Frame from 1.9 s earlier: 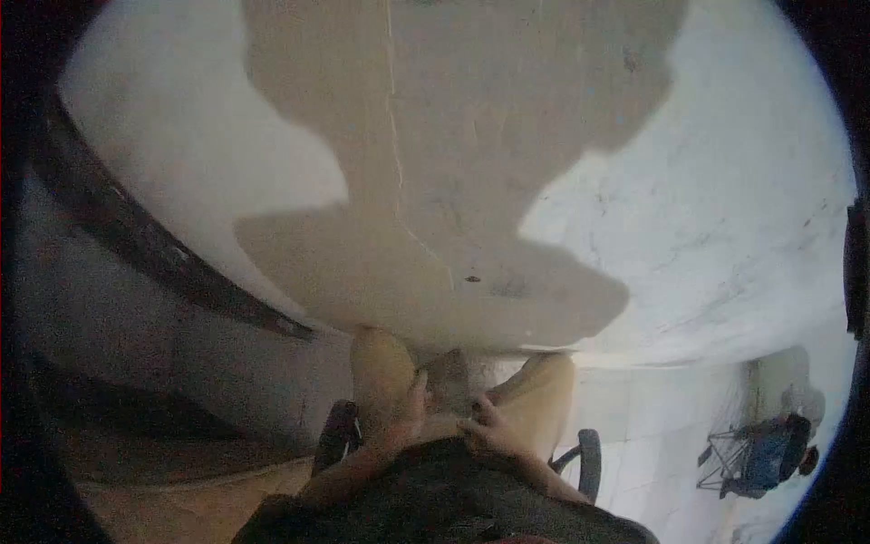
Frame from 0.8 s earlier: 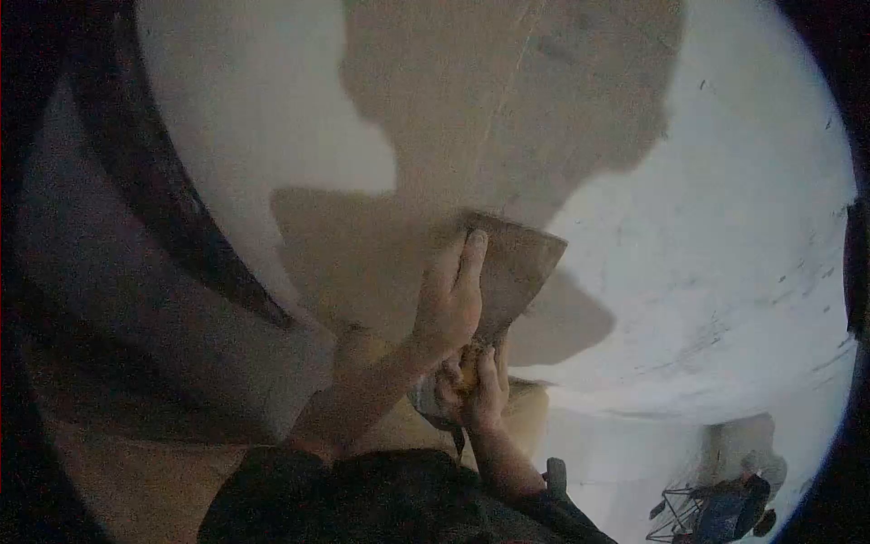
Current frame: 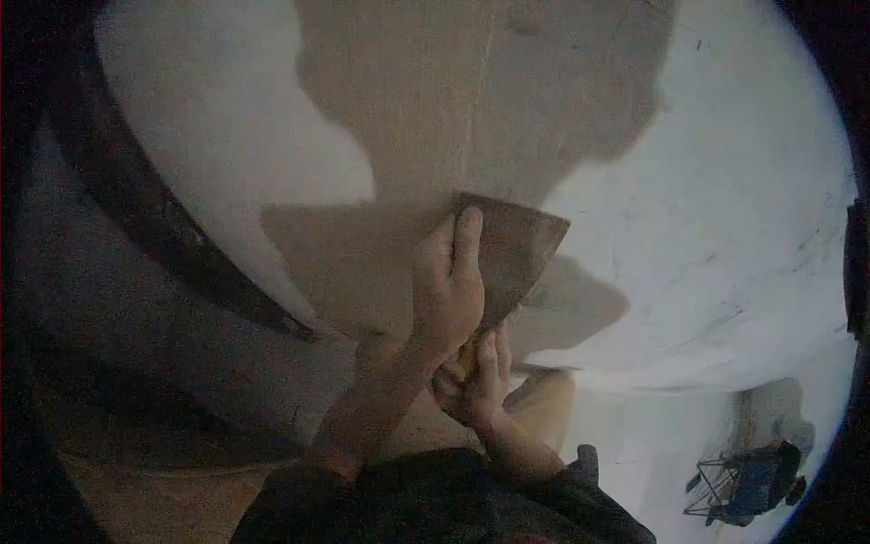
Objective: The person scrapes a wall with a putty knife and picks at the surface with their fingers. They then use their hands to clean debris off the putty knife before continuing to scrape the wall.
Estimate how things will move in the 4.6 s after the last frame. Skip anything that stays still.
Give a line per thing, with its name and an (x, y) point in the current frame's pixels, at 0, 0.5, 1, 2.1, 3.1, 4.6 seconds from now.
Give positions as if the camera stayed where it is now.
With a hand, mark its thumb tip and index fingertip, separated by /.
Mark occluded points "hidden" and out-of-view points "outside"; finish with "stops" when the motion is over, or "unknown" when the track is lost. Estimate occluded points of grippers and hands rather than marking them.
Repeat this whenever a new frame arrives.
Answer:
putty knife with yellow handle: (498, 288) (517, 296) (528, 281) (516, 291) (525, 275) (558, 278)
left hand: (467, 211)/(477, 237) (488, 223)/(498, 243) (507, 201)/(514, 228) (495, 193)/(496, 222) (511, 172)/(510, 195) (539, 201)/(561, 227)
right hand: (492, 333)/(472, 303) (508, 337)/(481, 336) (523, 322)/(492, 325) (512, 326)/(482, 335) (516, 319)/(483, 330) (542, 331)/(529, 288)

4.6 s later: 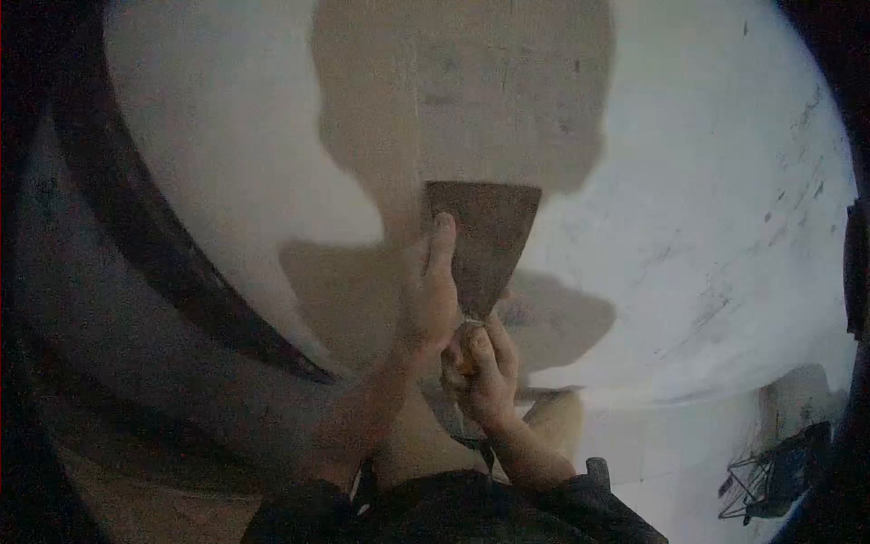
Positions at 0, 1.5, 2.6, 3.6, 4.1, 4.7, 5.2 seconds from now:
putty knife with yellow handle: (480, 276) (461, 253) (459, 248) (448, 232) (446, 220) (443, 193) (473, 394)
left hand: (440, 210)/(476, 231) (431, 161)/(440, 179) (426, 141)/(432, 183) (423, 123)/(418, 146) (413, 106)/(399, 119) (417, 63)/(402, 106) (350, 356)/(339, 346)
right hand: (474, 327)/(466, 291) (452, 307)/(450, 266) (448, 309)/(446, 265) (444, 296)/(442, 246) (445, 290)/(436, 238) (436, 265)/(426, 216) (487, 427)/(483, 415)

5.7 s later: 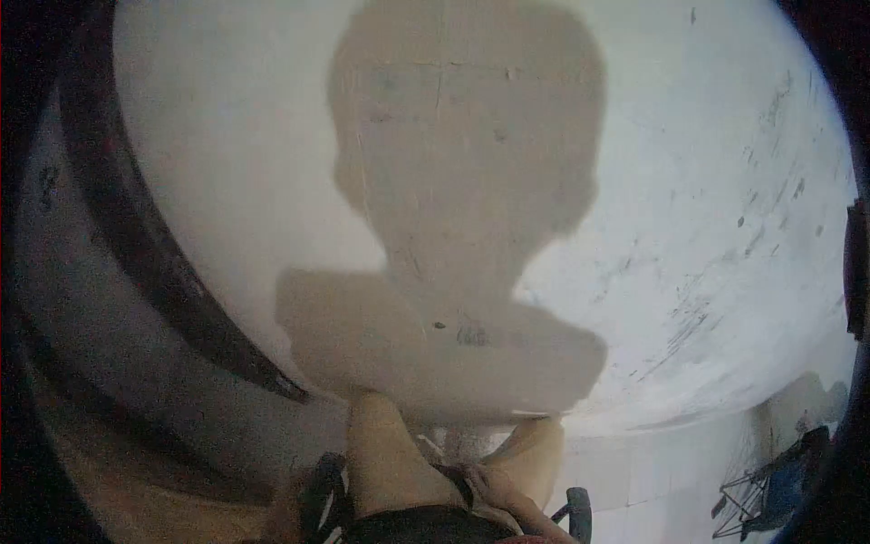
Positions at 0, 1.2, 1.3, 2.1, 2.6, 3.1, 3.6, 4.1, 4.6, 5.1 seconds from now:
putty knife with yellow handle: (465, 454) (463, 315) (447, 305) (474, 331) (394, 294) (365, 285) (348, 297) (322, 273) (264, 276) (209, 258)
left hand: (302, 458)/(294, 453) (316, 401)/(312, 398) (312, 403)/(308, 400) (323, 434)/(317, 428) (351, 407)/(345, 394) (357, 388)/(351, 384) (366, 398)/(358, 396) (360, 400)/(354, 396) (335, 402)/(329, 400) (315, 403)/(309, 398)
right hand: (469, 476)/(467, 466) (434, 342)/(460, 311) (427, 325)/(464, 290) (460, 351)/(490, 317) (389, 299)/(415, 275) (353, 281)/(377, 267) (338, 288)/(363, 276) (313, 261)/(340, 249) (256, 262)/(280, 249) (200, 241)/(222, 232)

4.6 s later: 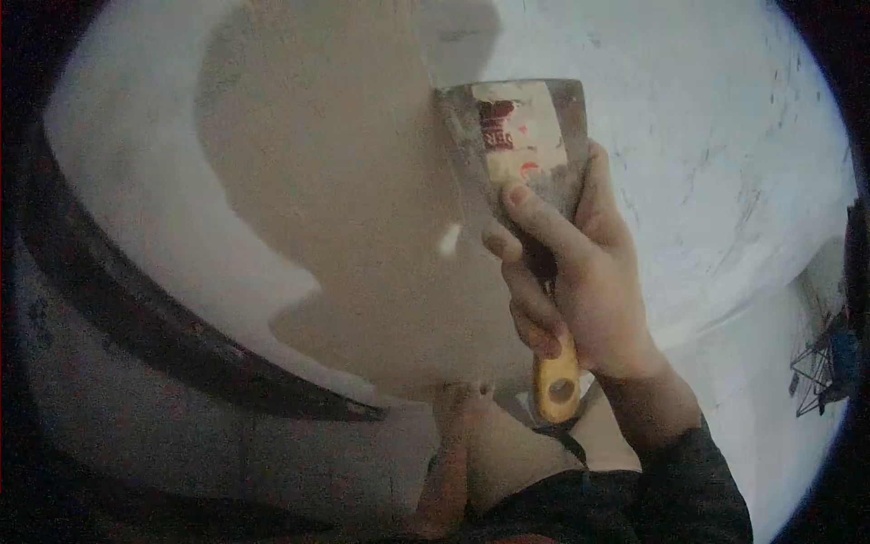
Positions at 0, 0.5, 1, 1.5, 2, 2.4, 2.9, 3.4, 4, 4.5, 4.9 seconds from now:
putty knife with yellow handle: (530, 211) (421, 208) (733, 130) (663, 204) (665, 211) (660, 214) (660, 202) (670, 190) (674, 198) (671, 183) (686, 172)
left hand: (490, 391)/(475, 392) (458, 404)/(445, 402) (533, 401)/(516, 401) (513, 387)/(502, 383) (516, 396)/(503, 391) (516, 395)/(505, 392) (521, 393)/(511, 393) (512, 397)/(502, 394) (507, 398)/(498, 393) (516, 397)/(508, 397) (513, 400)/(505, 397)
right hand: (529, 185)/(534, 165) (399, 172)/(431, 153) (719, 74)/(704, 78) (668, 172)/(665, 162) (673, 179)/(669, 173) (666, 176)/(661, 173) (667, 165)/(666, 161) (675, 163)/(677, 155) (678, 162)/(682, 153) (675, 154)/(679, 147) (707, 141)/(679, 120)

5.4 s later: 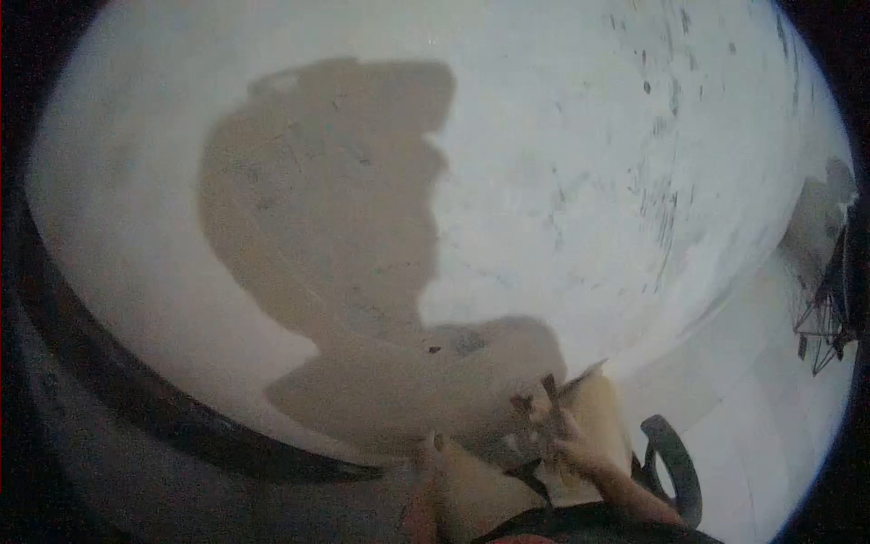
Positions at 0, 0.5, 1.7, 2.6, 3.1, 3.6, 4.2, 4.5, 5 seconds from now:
putty knife with yellow handle: (544, 416) (525, 432) (566, 416) (572, 410) (574, 409) (577, 405) (536, 405) (477, 320) (384, 237)
left hand: (443, 445)/(434, 438) (537, 449)/(546, 430) (358, 164)/(372, 132) (336, 132)/(341, 116) (331, 134)/(334, 114) (317, 122)/(319, 107) (479, 431)/(504, 417) (499, 329)/(506, 315) (414, 227)/(409, 221)
right hand: (544, 443)/(553, 405) (535, 468)/(536, 434) (576, 444)/(567, 441) (583, 436)/(579, 443) (586, 434)/(573, 434) (590, 425)/(578, 432) (561, 428)/(551, 420) (511, 387)/(493, 348) (392, 303)/(403, 245)

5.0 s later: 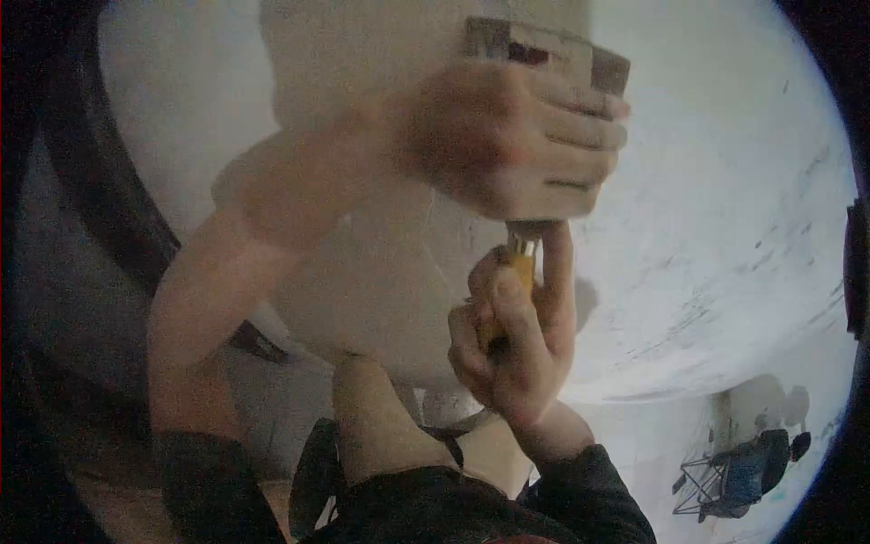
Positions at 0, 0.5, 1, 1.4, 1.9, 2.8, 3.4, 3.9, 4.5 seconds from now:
putty knife with yellow handle: (530, 177) (542, 183) (544, 209) (561, 202) (564, 216) (574, 206) (549, 198) (520, 307) (484, 386)
left hand: (565, 192)/(573, 185) (588, 196)/(582, 186) (587, 231)/(582, 209) (597, 229)/(593, 204) (604, 225)/(600, 208) (608, 207)/(622, 192) (574, 198)/(583, 189) (522, 313)/(542, 309) (473, 383)/(490, 365)
right hand: (505, 268)/(530, 197) (523, 279)/(535, 208) (534, 294)/(547, 231) (552, 284)/(559, 225) (555, 291)/(562, 228) (571, 280)/(579, 205) (527, 265)/(542, 205) (502, 374)/(504, 331) (499, 421)/(492, 406)

